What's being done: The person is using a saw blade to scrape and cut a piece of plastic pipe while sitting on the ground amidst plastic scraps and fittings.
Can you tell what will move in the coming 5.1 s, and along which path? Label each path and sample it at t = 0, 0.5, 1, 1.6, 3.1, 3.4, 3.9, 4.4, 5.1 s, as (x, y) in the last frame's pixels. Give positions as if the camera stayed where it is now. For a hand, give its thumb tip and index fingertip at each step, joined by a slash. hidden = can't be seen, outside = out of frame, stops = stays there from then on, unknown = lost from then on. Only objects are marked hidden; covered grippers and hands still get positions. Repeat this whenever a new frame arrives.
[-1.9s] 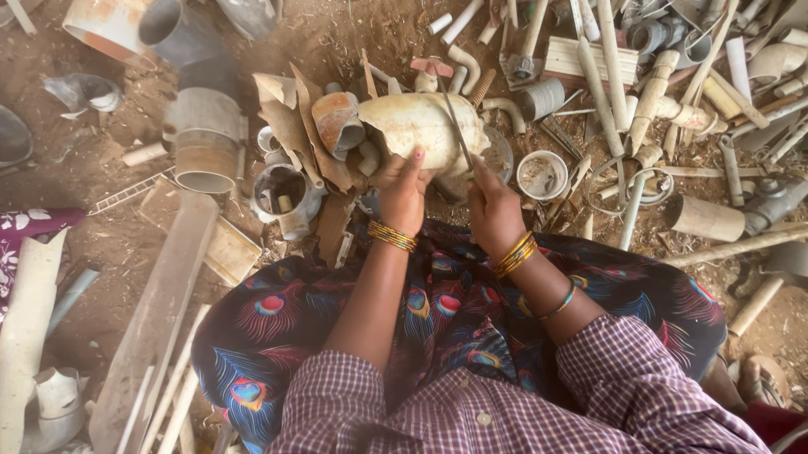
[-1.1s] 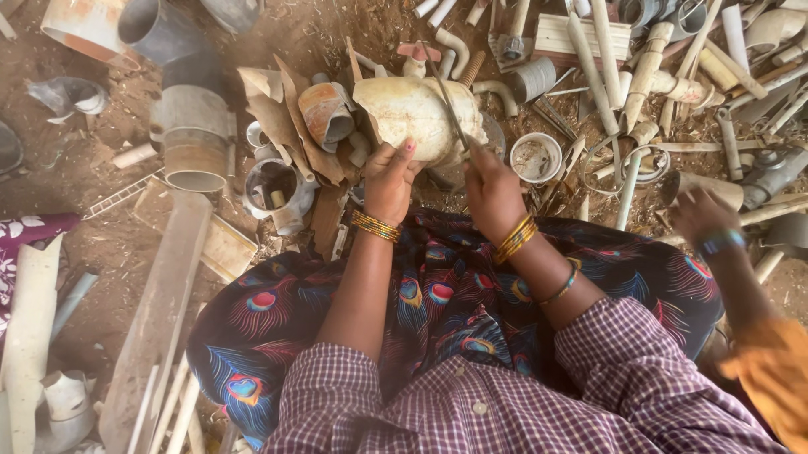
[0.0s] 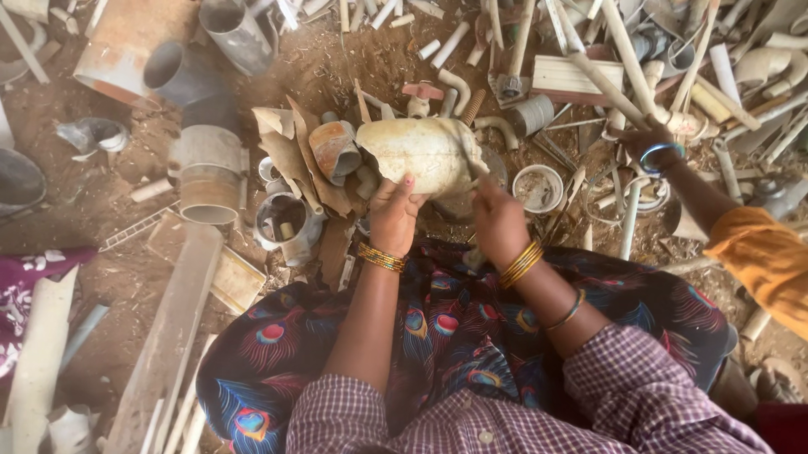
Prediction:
broken cream plastic pipe piece: (420, 154) (419, 148) (421, 149) (415, 151) (459, 172) (465, 153) (429, 156) (403, 140) (380, 131)
saw blade with cloth-wrapped handle: (470, 158) (468, 143) (456, 150) (478, 141) (517, 109) (539, 113) (503, 127) (498, 120) (406, 184)
left hand: (404, 183)/(412, 181) (403, 178)/(412, 174) (406, 175)/(414, 166) (405, 177)/(413, 169) (452, 206)/(458, 211) (462, 195)/(470, 174) (424, 186)/(421, 177) (404, 175)/(399, 164) (382, 171)/(370, 153)
right hand: (476, 199)/(473, 167) (473, 187)/(469, 202) (461, 194)/(460, 208) (473, 188)/(465, 198) (484, 167)/(521, 143) (505, 166)/(512, 151) (466, 182)/(478, 173) (493, 199)/(498, 163) (452, 231)/(443, 199)

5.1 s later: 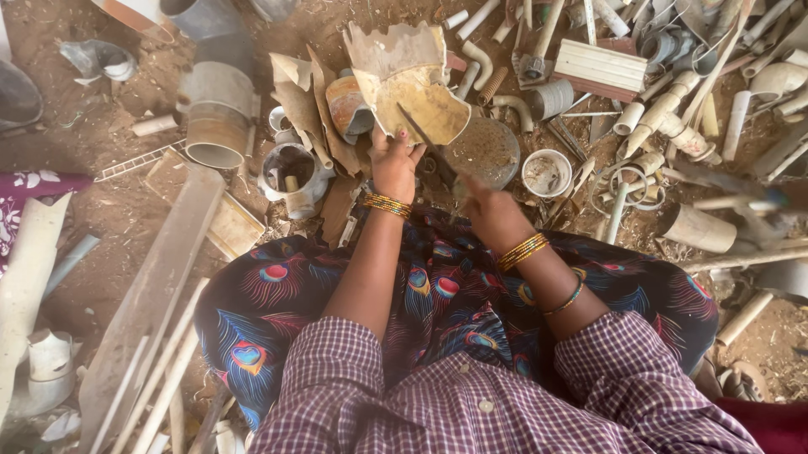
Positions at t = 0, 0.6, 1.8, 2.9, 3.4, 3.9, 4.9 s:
broken cream plastic pipe piece: (407, 86) (416, 90) (423, 99) (401, 96) (411, 96) (420, 93) (471, 110)
saw blade with cloth-wrapped handle: (428, 143) (445, 153) hidden hidden hidden hidden (532, 95)
left hand: (403, 128)/(393, 109) (411, 138)/(404, 119) (405, 139)/(383, 107) (395, 139)/(369, 112) (397, 138)/(372, 107) (401, 140)/(380, 106) (442, 148)/(431, 115)
right hand: (469, 196)/(463, 163) (475, 197)/(468, 165) (502, 204)/(489, 174) (516, 196)/(502, 168) (519, 199)/(501, 169) (515, 198)/(502, 171) (508, 158)/(510, 159)

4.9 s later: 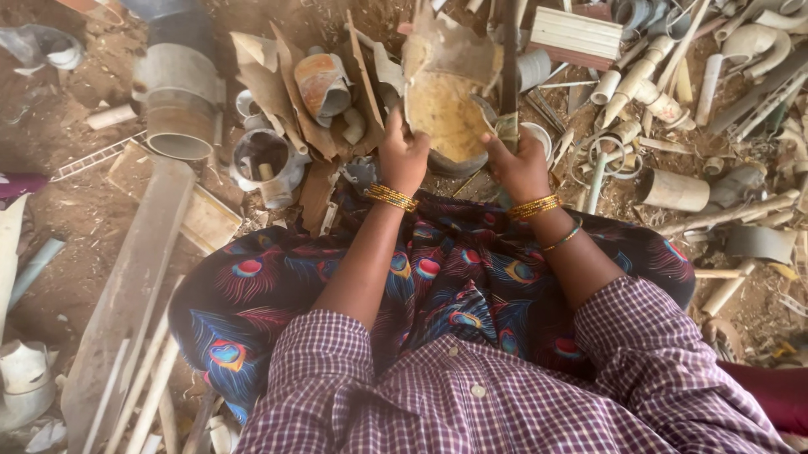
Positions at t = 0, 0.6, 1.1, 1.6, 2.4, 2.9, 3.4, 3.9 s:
broken cream plastic pipe piece: (448, 88) (406, 78) (399, 74) (397, 72) (365, 68) stops
saw blade with cloth-wrapped handle: (509, 69) (449, 119) (423, 129) (433, 139) (427, 161) (423, 162) (431, 160) (433, 156)
left hand: (421, 130)/(408, 95) (415, 123)/(409, 117) (399, 112)/(397, 108) (392, 110)/(389, 105) (357, 109)/(340, 97) (355, 112)/(338, 97) (355, 109)/(343, 98) (357, 107)/(350, 100)
right hand: (488, 136)/(491, 138) (475, 157)/(476, 139) (467, 168)/(462, 152) (464, 170)/(463, 158) (481, 191)/(474, 178) (477, 199)/(473, 184) (473, 182)/(464, 165) (475, 179)/(472, 168)

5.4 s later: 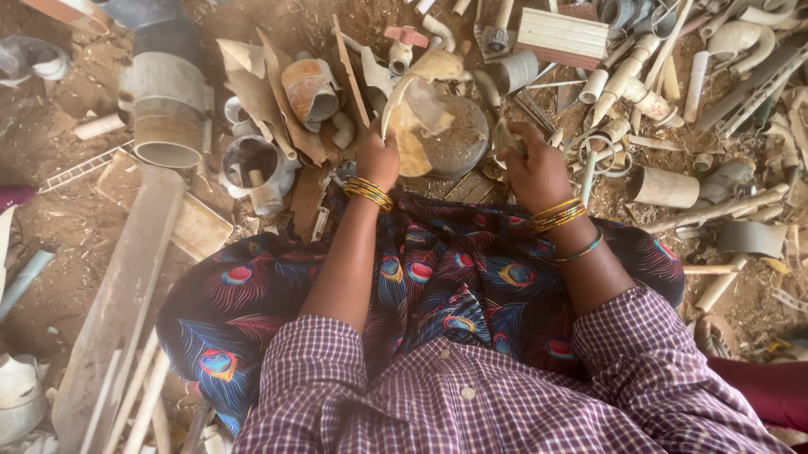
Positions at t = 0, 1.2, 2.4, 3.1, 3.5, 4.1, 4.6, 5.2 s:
broken cream plastic pipe piece: (419, 107) (428, 90) (392, 127) (306, 145) outside hidden hidden hidden
saw blade with cloth-wrapped handle: (492, 101) (453, 95) (485, 85) (431, 149) (422, 140) (584, 110) (703, 165) (719, 193)
left hand: (391, 131)/(387, 118) (395, 142)/(382, 104) (376, 146)/(371, 145) (307, 163)/(312, 171) (14, 413)/(25, 430) (183, 264)/(162, 259) (233, 195)/(228, 188) (214, 274)/(218, 257)
right hand: (504, 148)/(508, 127) (490, 157)/(490, 128) (489, 144)/(488, 145) (459, 195)/(461, 183) (448, 171)/(455, 167) (579, 155)/(568, 151) (672, 214)/(662, 215) (678, 228)/(678, 232)

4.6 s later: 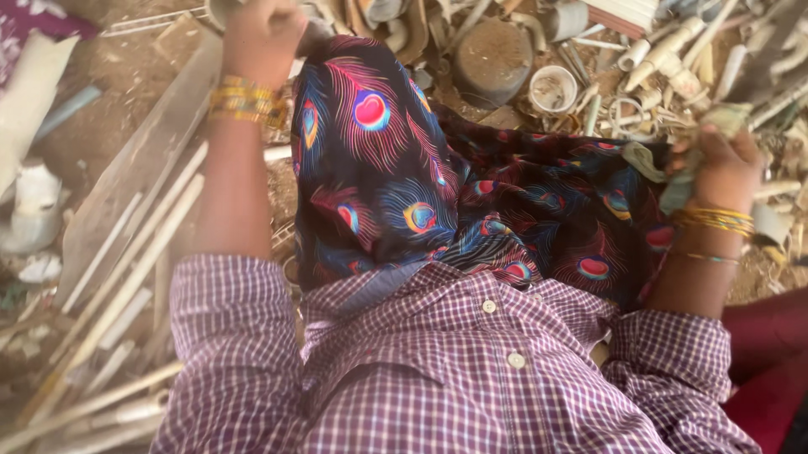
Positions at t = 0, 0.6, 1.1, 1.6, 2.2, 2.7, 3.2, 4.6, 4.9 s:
saw blade with cloth-wrapped handle: (755, 73) (765, 93) (753, 105) (743, 116) (721, 113) (728, 106) (743, 93) (726, 90) (740, 107)
left hand: (301, 20)/(295, 18) (260, 115)/(266, 101) (216, 59)/(226, 50) (463, 68)/(479, 39) (505, 151)/(500, 153) (623, 156)/(626, 153) (564, 122)/(566, 131) (386, 92)/(394, 66) (440, 139)/(455, 114)
right hand: (710, 126)/(700, 125) (715, 130)/(714, 136) (761, 153)/(771, 161) (719, 153)/(746, 166) (716, 152)/(721, 160) (722, 169)/(720, 176) (736, 157)/(725, 153) (714, 138)/(710, 141) (728, 169)/(723, 171)

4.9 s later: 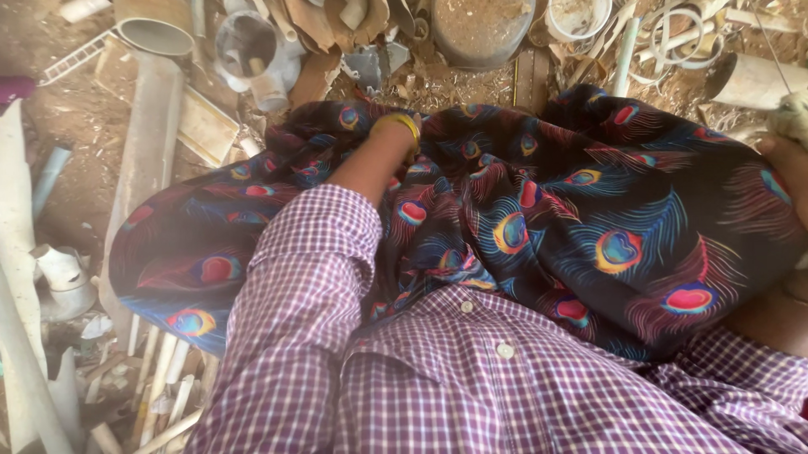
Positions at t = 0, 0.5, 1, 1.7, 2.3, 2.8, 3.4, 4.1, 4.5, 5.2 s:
saw blade with cloth-wrapped handle: (776, 66) (755, 89) (769, 97) (756, 108) (555, 90) (560, 90) (555, 86) outside outside outside
rust-stained grey pipe elbow: outside outside outside outside outside outside outside (371, 33) (405, 8) outside
left hand: (403, 153)/(418, 116) (495, 176)/(500, 163) (572, 186)/(604, 161) (374, 18)/outside outside outside outside (350, 43)/(349, 48) (369, 27)/(388, 36) outside
right hand: (761, 154)/(754, 155) (782, 191)/(786, 186) (778, 175)/(783, 172) (760, 128)/(761, 112) (585, 114)/(598, 113) (587, 112)/(596, 111) (575, 101)/(586, 90) (457, 30)/(464, 32) (463, 15)/(472, 25) outside

